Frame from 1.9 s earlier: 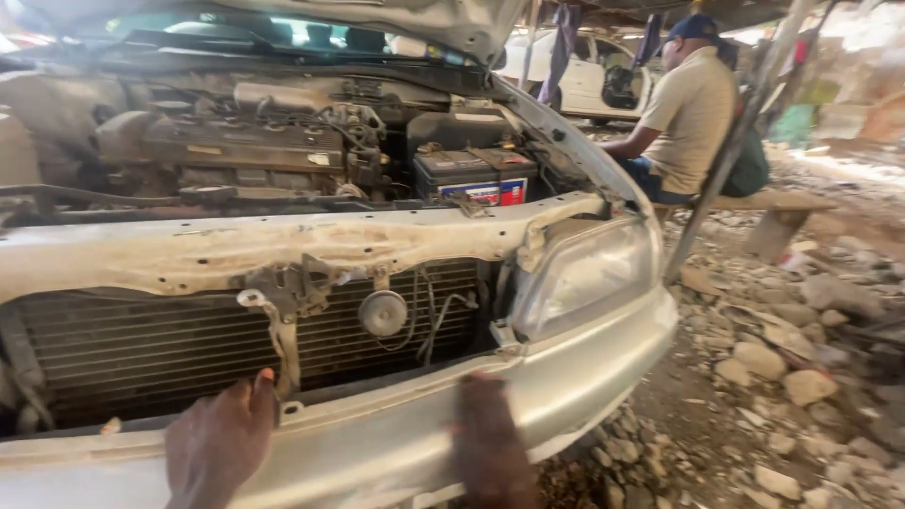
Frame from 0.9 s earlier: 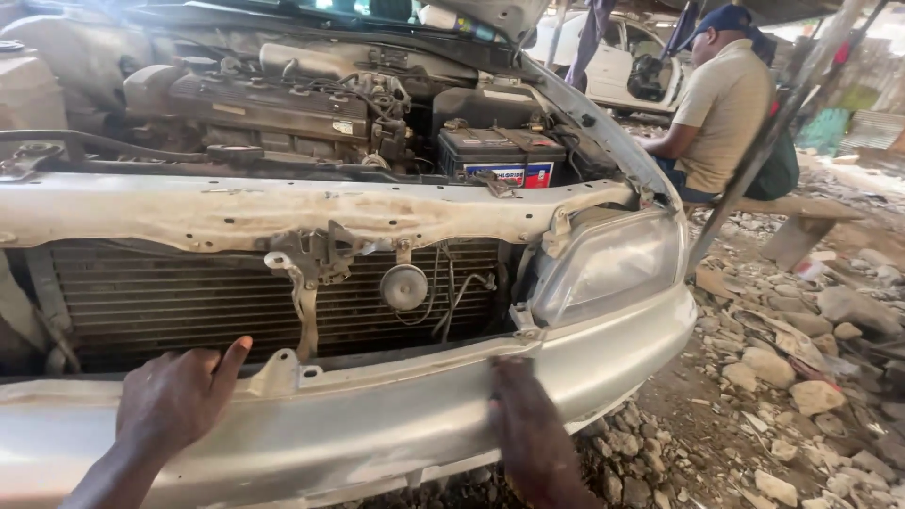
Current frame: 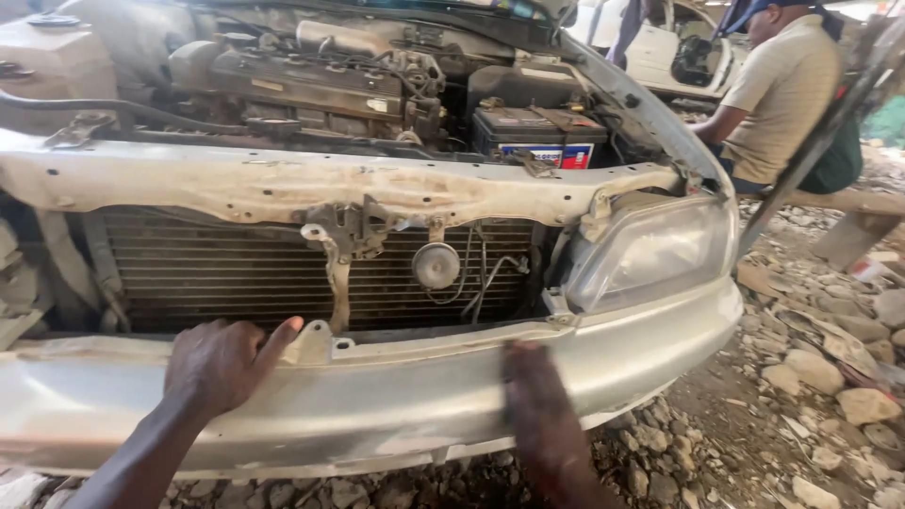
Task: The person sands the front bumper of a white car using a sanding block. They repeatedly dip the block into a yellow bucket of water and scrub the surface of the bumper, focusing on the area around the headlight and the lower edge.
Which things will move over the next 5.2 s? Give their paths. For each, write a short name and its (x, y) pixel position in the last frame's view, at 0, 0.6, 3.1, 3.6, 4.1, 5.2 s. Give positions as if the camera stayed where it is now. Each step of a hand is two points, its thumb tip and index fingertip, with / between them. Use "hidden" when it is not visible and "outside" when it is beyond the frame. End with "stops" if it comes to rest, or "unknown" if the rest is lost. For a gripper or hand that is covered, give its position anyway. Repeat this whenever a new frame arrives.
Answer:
dark sanding block: (526, 368) (504, 376) (629, 376) (625, 391) (590, 388) (569, 405)
right hand: (536, 395)/(520, 359) (492, 418)/(484, 374) (652, 353)/(622, 356) (617, 382)/(656, 381) (546, 394)/(611, 385) (551, 398)/(604, 394)

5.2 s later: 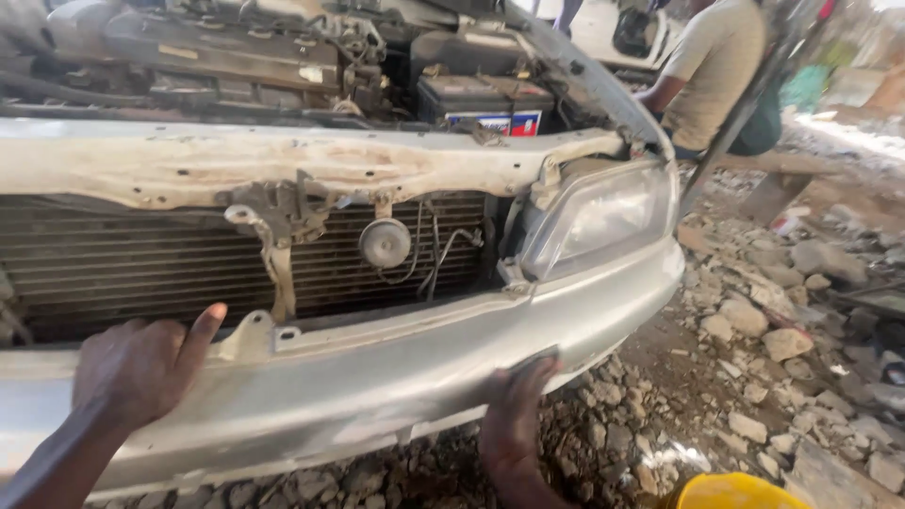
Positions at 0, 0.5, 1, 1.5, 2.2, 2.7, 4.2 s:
dark sanding block: (523, 372) (502, 368) (496, 374) (471, 370) (376, 418) (406, 406) (445, 398)
left hand: (218, 310)/(169, 386) (213, 309)/(162, 379) (219, 307)/(171, 377) (212, 311)/(171, 374) (211, 312)/(171, 369) (209, 312)/(173, 368) (203, 309)/(158, 380)
right hand: (505, 367)/(556, 357) (478, 367)/(532, 349) (497, 371)/(527, 352) (457, 347)/(459, 326) (363, 378)/(362, 369) (391, 376)/(391, 362) (479, 357)/(465, 383)

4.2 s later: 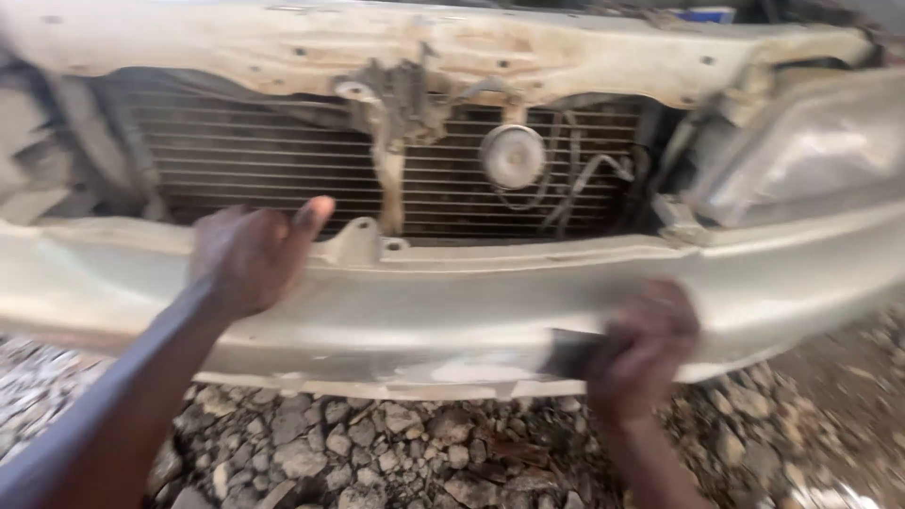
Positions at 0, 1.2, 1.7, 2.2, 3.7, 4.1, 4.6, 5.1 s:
dark sanding block: (583, 355) (501, 372) (477, 361) (502, 369) (473, 358) (491, 366) (567, 370) (566, 373)
left hand: (322, 205)/(276, 274) (328, 209)/(290, 276) (325, 201)/(285, 270) (333, 202)/(287, 281) (328, 197)/(284, 265) (333, 208)/(290, 266) stops
right hand: (640, 310)/(613, 341) (413, 333)/(419, 325) (393, 338)/(395, 308) (430, 334)/(428, 321) (370, 338)/(369, 315) (491, 314)/(495, 298) (571, 329)/(593, 311) (531, 319)/(546, 311)

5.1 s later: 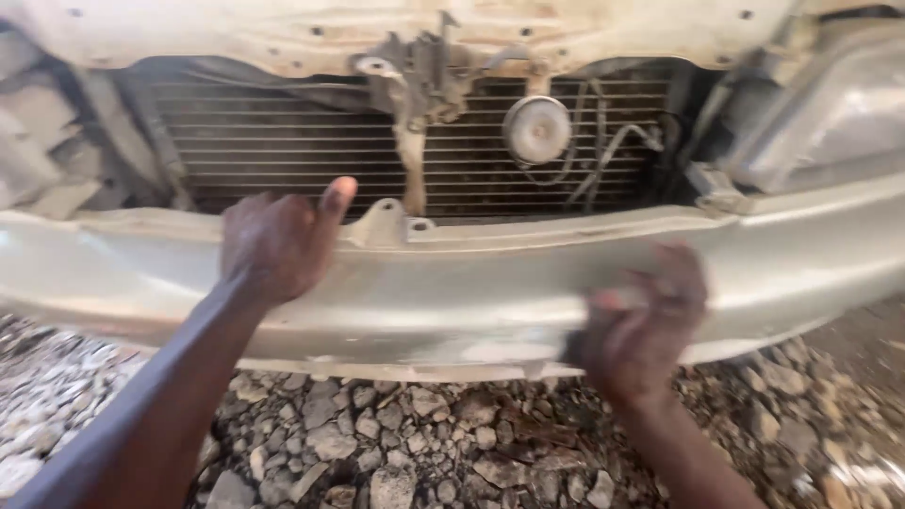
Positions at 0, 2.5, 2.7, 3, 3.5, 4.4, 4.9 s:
dark sanding block: (594, 346) hidden (539, 346) (547, 345) (560, 344) (488, 349) (520, 347)
left hand: (349, 191)/(313, 255) (344, 181)/(304, 257) (334, 184)/(290, 277) (338, 179)/(301, 266) (346, 186)/(303, 258) (340, 187)/(289, 273) (346, 188)/(304, 255)
right hand: (557, 293)/(571, 285) (350, 318)/(348, 282) (467, 296)/(514, 253) (403, 282)/(446, 232) (555, 294)/(570, 256) (476, 292)/(505, 247) (468, 309)/(471, 290)

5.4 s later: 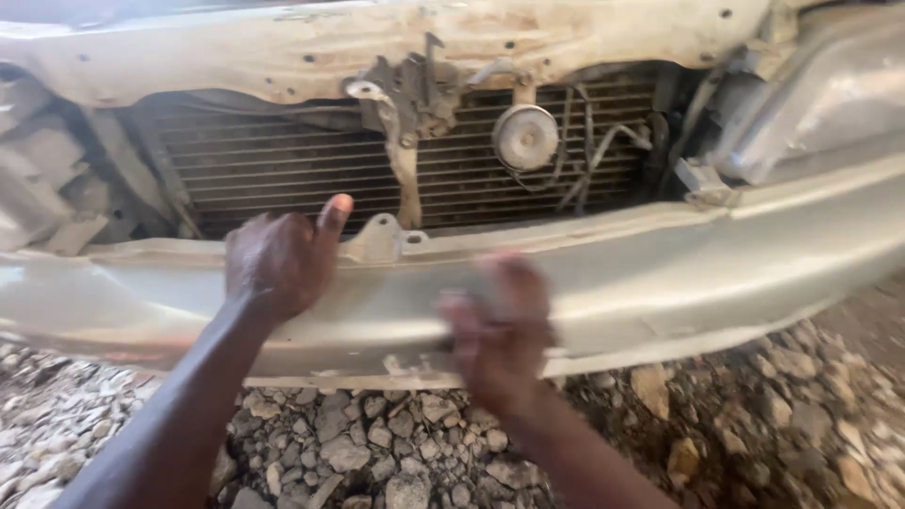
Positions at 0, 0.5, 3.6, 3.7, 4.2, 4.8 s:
dark sanding block: (547, 342) (572, 339) hidden (742, 283) (600, 273) (502, 274)
right hand: (444, 296)/(482, 263) (582, 287)/(581, 269) unknown

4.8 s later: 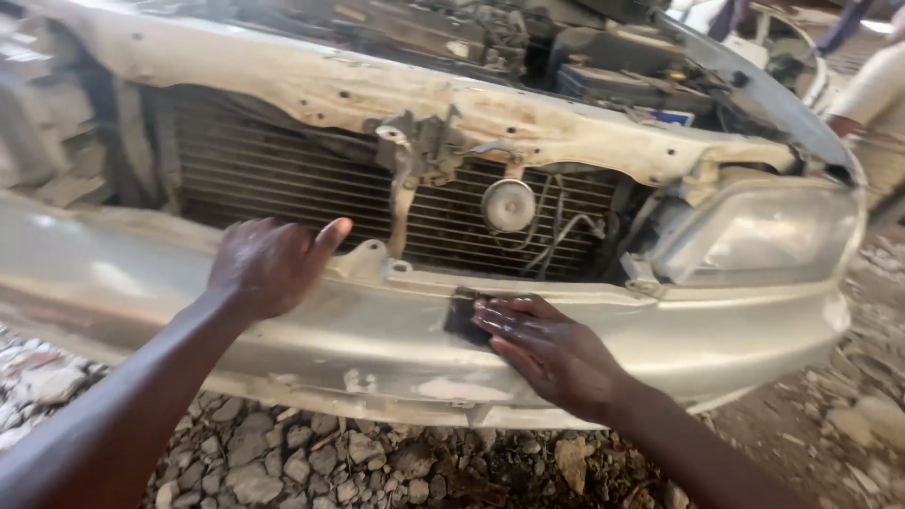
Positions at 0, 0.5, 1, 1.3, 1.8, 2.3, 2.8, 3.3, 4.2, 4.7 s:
dark sanding block: (478, 317) (453, 327) (590, 340) (589, 364) (550, 386) (575, 402) (504, 388) (485, 383) (523, 387) (512, 391)
right hand: (509, 347)/(491, 317) (481, 361)/(460, 348) (610, 366)/(587, 343) (623, 401)/(584, 372) (563, 420)/(535, 404) (591, 443)/(559, 416) (518, 436)/(491, 390) (397, 404)/(378, 350) (460, 377)/(463, 354) (441, 357)/(445, 347)

